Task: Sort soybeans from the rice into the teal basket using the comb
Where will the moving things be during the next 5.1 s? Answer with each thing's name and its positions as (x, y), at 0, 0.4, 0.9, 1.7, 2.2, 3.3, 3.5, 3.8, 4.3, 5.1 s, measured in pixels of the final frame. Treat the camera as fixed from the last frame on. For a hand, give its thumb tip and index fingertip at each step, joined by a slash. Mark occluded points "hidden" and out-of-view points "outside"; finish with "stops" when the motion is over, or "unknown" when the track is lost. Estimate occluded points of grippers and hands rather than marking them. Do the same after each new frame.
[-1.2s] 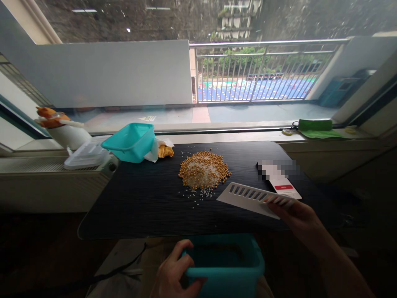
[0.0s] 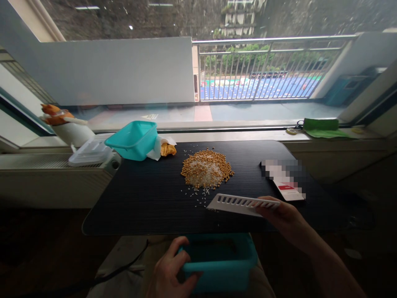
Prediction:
white slotted plastic comb: (242, 204) (242, 209) (224, 203) (244, 186) (245, 195) (194, 230) (223, 194) (226, 185) (224, 189) (233, 193)
teal plastic basket: (218, 262) (215, 262) (207, 260) (209, 261) (210, 261) (171, 260) (177, 260) (191, 261) (193, 261) (202, 264)
left hand: (189, 269)/(188, 272) (187, 268)/(186, 272) (178, 269)/(178, 272) (180, 269)/(181, 270) (181, 269)/(181, 271) (145, 269)/(140, 277) (151, 270)/(146, 277) (163, 271)/(160, 275) (165, 267)/(163, 272) (172, 271)/(172, 276)
right hand: (257, 208)/(251, 207) (257, 214)/(250, 210) (238, 203)/(233, 201) (255, 191)/(251, 188) (258, 200)/(254, 197) (210, 225)/(206, 230) (234, 201)/(231, 198) (237, 190)/(235, 187) (235, 194)/(233, 192) (244, 199)/(241, 197)

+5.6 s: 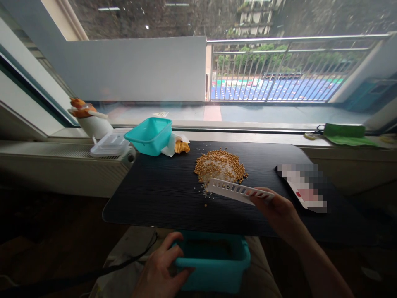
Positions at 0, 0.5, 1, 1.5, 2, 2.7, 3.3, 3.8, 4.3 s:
white slotted plastic comb: (238, 191) (235, 199) (245, 218) (278, 181) (281, 190) (278, 211) (265, 197) (273, 192) (272, 197)
teal plastic basket: (211, 261) (208, 260) (209, 261) (244, 263) (243, 264) (244, 267) (219, 263) (224, 265) (223, 264)
left hand: (182, 265)/(181, 270) (179, 264)/(179, 268) (183, 263)/(180, 270) (210, 269)/(210, 269) (212, 268)/(211, 270) (212, 267)/(211, 271) (186, 271)/(185, 272) (192, 271)/(191, 273) (192, 270)/(190, 272)
right hand: (252, 197)/(247, 194) (249, 203)/(245, 202) (262, 221)/(255, 216) (289, 188)/(286, 185) (295, 196)/(289, 195) (298, 218)/(290, 214) (278, 205)/(272, 201) (285, 198)/(281, 195) (286, 204)/(281, 200)

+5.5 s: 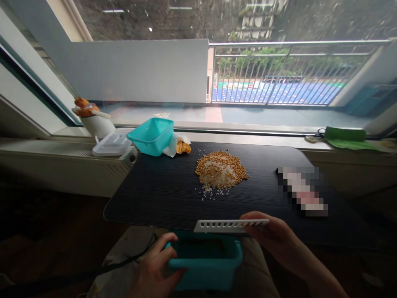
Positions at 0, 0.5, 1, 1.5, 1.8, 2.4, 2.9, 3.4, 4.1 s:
white slotted plastic comb: (230, 225) (281, 180) (279, 186) (291, 203) (308, 234) (265, 193) (265, 225) (249, 229) (226, 188)
teal plastic basket: (204, 260) (226, 265) (232, 265) (240, 267) (256, 272) (241, 269) (229, 265) (221, 262) (211, 260)
left hand: (177, 263)/(174, 267) (193, 269)/(193, 272) (199, 270)/(199, 272) (210, 268)/(208, 272) (221, 271)/(221, 274) (208, 272)/(207, 276) (198, 267)/(197, 270) (193, 266)/(190, 270) (180, 264)/(181, 266)
right hand: (247, 223)/(241, 223) (294, 188)/(292, 185) (294, 192)/(290, 189) (308, 212)/(302, 206) (329, 246)/(320, 238) (276, 197)/(271, 196) (284, 229)/(275, 224) (266, 231)/(258, 229) (239, 193)/(236, 191)

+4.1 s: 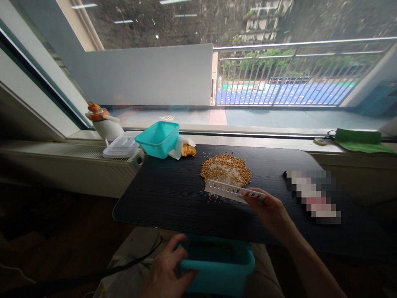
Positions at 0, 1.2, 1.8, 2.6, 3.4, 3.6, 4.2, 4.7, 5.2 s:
white slotted plastic comb: (232, 191) (222, 189) (250, 215) (244, 196) (254, 203) (268, 192) (270, 203) (273, 215) (264, 195)
right hand: (245, 196)/(242, 195) (234, 195)/(231, 196) (264, 221)/(258, 217) (256, 200)/(252, 199) (269, 211)/(264, 206) (278, 198)/(274, 194) (283, 212)/(279, 206) (288, 223)/(282, 217) (276, 202)/(271, 198)

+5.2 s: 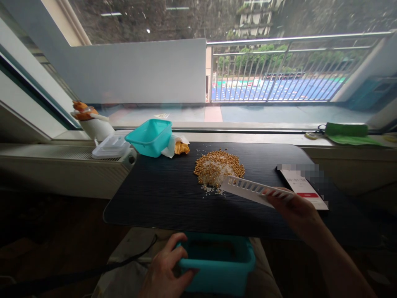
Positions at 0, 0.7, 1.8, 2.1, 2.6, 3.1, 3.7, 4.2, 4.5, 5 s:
white slotted plastic comb: (256, 190) (244, 212) (223, 201) (232, 225) (253, 198) (251, 214) (222, 177) (201, 167) (203, 175) (201, 206)
teal plastic basket: (216, 262) (216, 262) (206, 259) (196, 259) (216, 263) (224, 261) (217, 258) (207, 258) (205, 258) (188, 255)
left hand: (186, 266)/(186, 268) (186, 264)/(186, 268) (178, 261)/(178, 265) (171, 262)/(168, 268) (188, 265)/(187, 271) (193, 264)/(193, 267) (186, 266)/(185, 267) (177, 264)/(177, 263) (175, 262)/(175, 263) (162, 260)/(161, 264)
right hand: (267, 196)/(263, 193) (262, 217)/(256, 215) (236, 204)/(232, 203) (247, 225)/(241, 223) (268, 204)/(262, 200) (268, 220)/(260, 217) (234, 182)/(231, 180) (213, 169)/(209, 169) (216, 176)/(212, 177) (214, 202)/(211, 205)

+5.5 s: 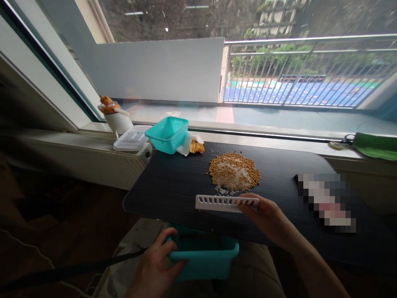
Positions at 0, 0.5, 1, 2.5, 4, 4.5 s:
white slotted plastic comb: (226, 204) (248, 222) (220, 181) (271, 195) (265, 200) (259, 197)
teal plastic basket: (203, 254) (210, 256) (207, 256) (218, 258) stops
left hand: (177, 254)/(176, 258) (185, 254)/(183, 259) (181, 256)/(180, 259) (190, 257)/(190, 259) stops
right hand: (240, 206)/(235, 207) (263, 227)/(256, 224) (232, 184)/(229, 187) (283, 205)/(278, 201) (277, 206)/(273, 204) (273, 204)/(268, 201)

